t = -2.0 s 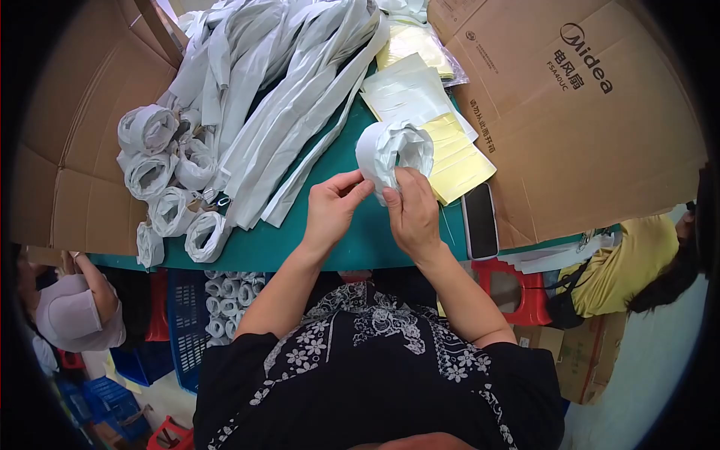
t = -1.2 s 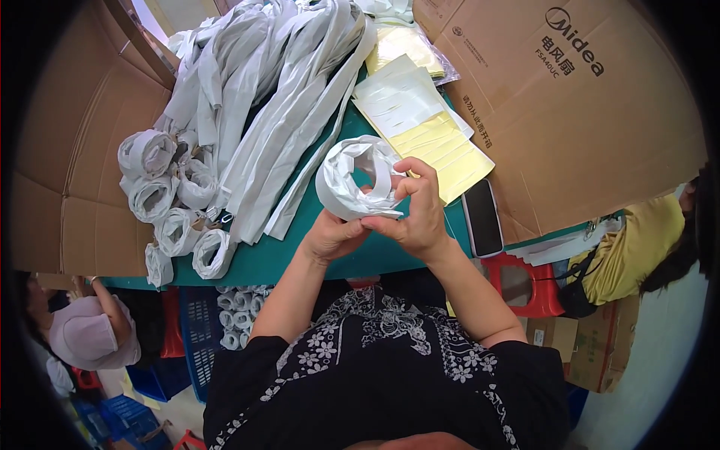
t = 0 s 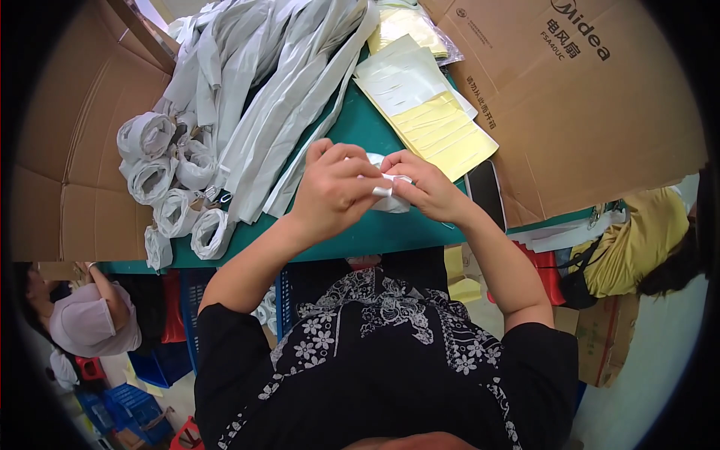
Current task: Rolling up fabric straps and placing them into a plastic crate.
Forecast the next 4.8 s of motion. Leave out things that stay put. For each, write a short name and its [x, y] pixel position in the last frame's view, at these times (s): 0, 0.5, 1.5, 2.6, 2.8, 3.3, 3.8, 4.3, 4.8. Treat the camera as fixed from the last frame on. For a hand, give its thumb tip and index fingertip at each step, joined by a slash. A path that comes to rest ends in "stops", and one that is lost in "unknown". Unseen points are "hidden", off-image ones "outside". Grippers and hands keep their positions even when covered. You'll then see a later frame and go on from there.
white wrapped strap coil: [388, 188] [375, 212] [308, 205] [111, 146] stops
white wrapped strap with clasp: [325, 125] [325, 125] [325, 125] [329, 115] [338, 127] [364, 142] [363, 154] [364, 168] [366, 168]
white adhesive strip: [384, 190] [378, 210] hidden hidden hidden hidden hidden hidden hidden
left hand: [373, 195]/[384, 185] [360, 230]/[377, 222] [343, 243]/[329, 183] [332, 163]/[333, 164] [347, 178]/[350, 179] [362, 216]/[381, 209] [360, 231]/[373, 217] [364, 234]/[375, 222] [367, 240]/[378, 230]
right hand: [391, 188]/[382, 180] [390, 213]/[382, 218] [353, 237]/[343, 219] [344, 124]/[341, 136] [344, 129]/[340, 135] [365, 131]/[359, 134] [359, 162]/[357, 154] [363, 184]/[358, 168] [367, 152]/[362, 158]

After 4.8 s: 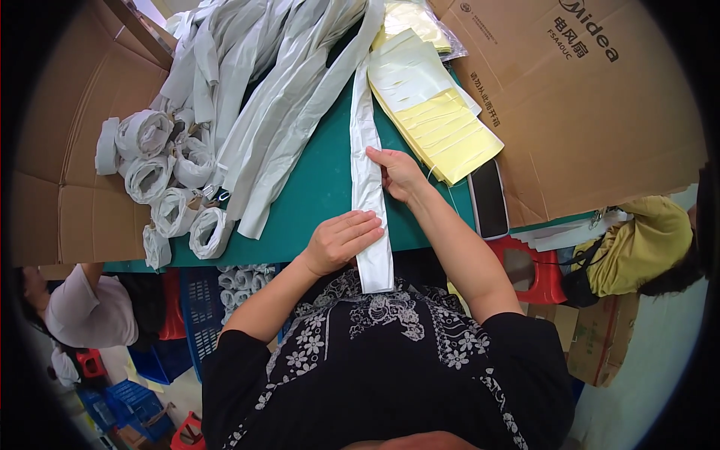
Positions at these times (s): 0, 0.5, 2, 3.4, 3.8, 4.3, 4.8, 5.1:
white wrapped strap with clasp: [367, 166] [368, 167] [380, 182] [379, 209] [382, 170] [428, 163] [462, 113] [454, 113]
white adhesive strip: hidden hidden hidden hidden hidden hidden [438, 91] [276, 51]
left hand: [368, 240]/[379, 230] [360, 180]/[371, 188] [379, 215]/[374, 212] [360, 175]/[373, 186] [375, 147]/[379, 153] [426, 122]/[441, 137] [436, 90]/[429, 92] [251, 39]/[253, 37]
right hand: [368, 150]/[363, 156] [375, 152]/[366, 148] [388, 191]/[368, 161] [381, 183]/[375, 172] [393, 185]/[398, 162] [438, 184]/[441, 161] [470, 118]/[458, 109] [454, 119]/[449, 112]

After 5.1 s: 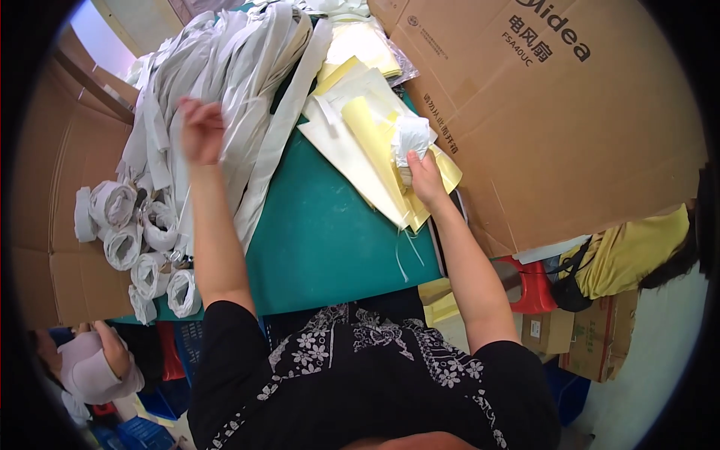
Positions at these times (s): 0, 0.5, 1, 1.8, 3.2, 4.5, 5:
white wrapped strap with clasp: [411, 141] [328, 187] [319, 206] [285, 211] [295, 229] [308, 257] [303, 232]
white adhesive strip: [209, 116] [318, 214] [309, 231] hidden [290, 264] [299, 263] hidden
left hand: [184, 109]/[185, 106] [316, 225]/[308, 240] [301, 246]/[289, 259] [292, 261]/[296, 220] [286, 263]/[288, 258] [291, 281]/[293, 277] [290, 283]/[279, 244]
right hand: [408, 150]/[403, 142] [332, 216]/[334, 192] [320, 231]/[319, 208] [298, 256]/[276, 226] [303, 261]/[294, 233] [299, 256]/[306, 264] [323, 271]/[293, 256]

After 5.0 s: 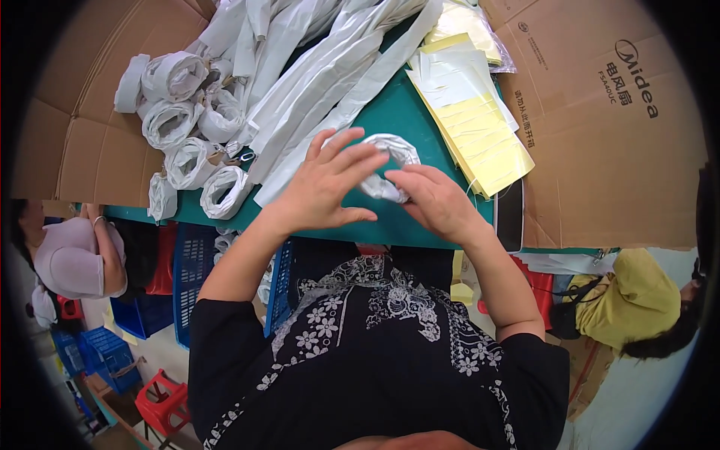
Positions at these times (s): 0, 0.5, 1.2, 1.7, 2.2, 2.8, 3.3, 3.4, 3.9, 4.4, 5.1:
white wrapped strap with clasp: [387, 164] [192, 55] [242, 96] stops
white wrapped strap with clasp: [354, 101] [354, 101] [378, 97] [410, 127] [402, 138] [402, 126] [398, 119] [398, 120] [392, 120] [390, 123] [391, 144]
left hand: [370, 207]/[380, 161] [211, 78]/[207, 63] [329, 155]/[326, 136] [360, 196]/[362, 163] [368, 210]/[373, 194] [342, 255]/[344, 248] [339, 234]/[341, 225] [340, 232]/[344, 226] [336, 239]/[339, 238] [316, 244]/[319, 220] [362, 243]/[373, 235]
right hand: [406, 206]/[392, 177] [407, 175]/[409, 154] [369, 104]/[368, 109] [402, 131]/[398, 131] [392, 141]/[390, 138] [396, 124]/[393, 124] [388, 126]/[387, 125] [386, 126]/[386, 125] [397, 111]/[387, 119] [383, 116]/[384, 122] [382, 145]/[379, 144]

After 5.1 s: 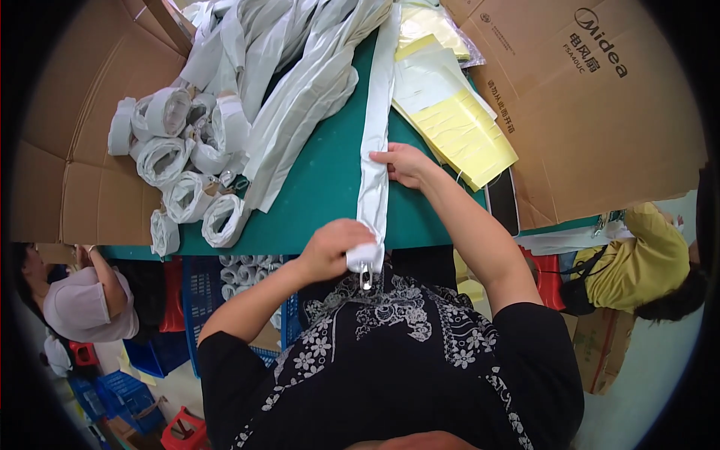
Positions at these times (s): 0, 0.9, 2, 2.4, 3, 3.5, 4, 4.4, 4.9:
white wrapped strap with clasp: [375, 152] [375, 188] [394, 183] [397, 203] [390, 184] [388, 197] [385, 223] [392, 182] [457, 144]
left hand: [362, 251]/[371, 241] [368, 196]/[377, 201] [365, 215]/[371, 190] [377, 231]/[388, 229] [376, 205]/[379, 187] [387, 232]/[390, 224] [378, 187]/[389, 196] [390, 174]/[391, 166] [418, 124]/[425, 134]
right hand: [368, 155]/[365, 154] [380, 189]/[372, 175] [396, 184]/[384, 187] [396, 198]/[381, 191] [391, 198]/[380, 200] [392, 191]/[381, 167] [387, 199]/[387, 185] [414, 177]/[416, 155] [454, 165]/[464, 142]

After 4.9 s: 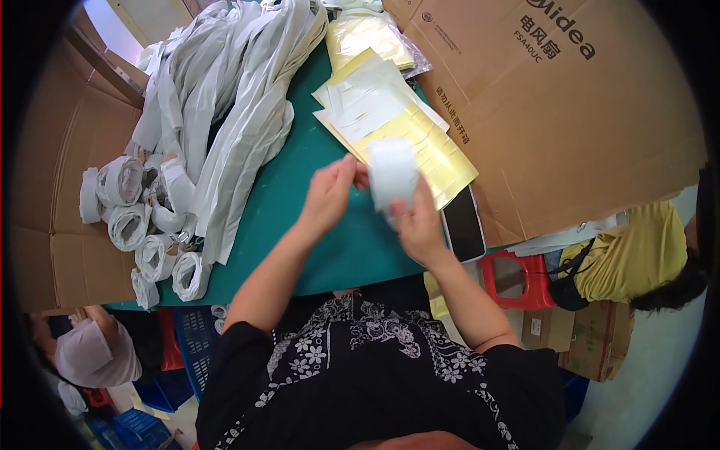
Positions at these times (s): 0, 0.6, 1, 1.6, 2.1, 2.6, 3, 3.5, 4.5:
white wrapped strap with clasp: [393, 174] [418, 135] [418, 135] [419, 126] [335, 184] [321, 196] [326, 185] [294, 204] [305, 204]
white adhesive strip: hidden [373, 122] [381, 124] [232, 115] [318, 211] [304, 218] [315, 222] hidden hidden
left hand: [349, 159]/[361, 166] [362, 134]/[364, 124] [382, 127]/[373, 125] [244, 122]/[249, 117] [330, 209]/[318, 227] [320, 221]/[307, 219] [321, 227]/[318, 215] [300, 251]/[307, 215] [326, 249]/[333, 231]
right hand: [391, 200]/[402, 170] [404, 153]/[418, 149] [403, 155]/[416, 151] [412, 150]/[420, 138] [346, 206]/[344, 189] [330, 214]/[325, 208] [325, 223]/[326, 194] [306, 254]/[284, 223] [323, 237]/[322, 214]

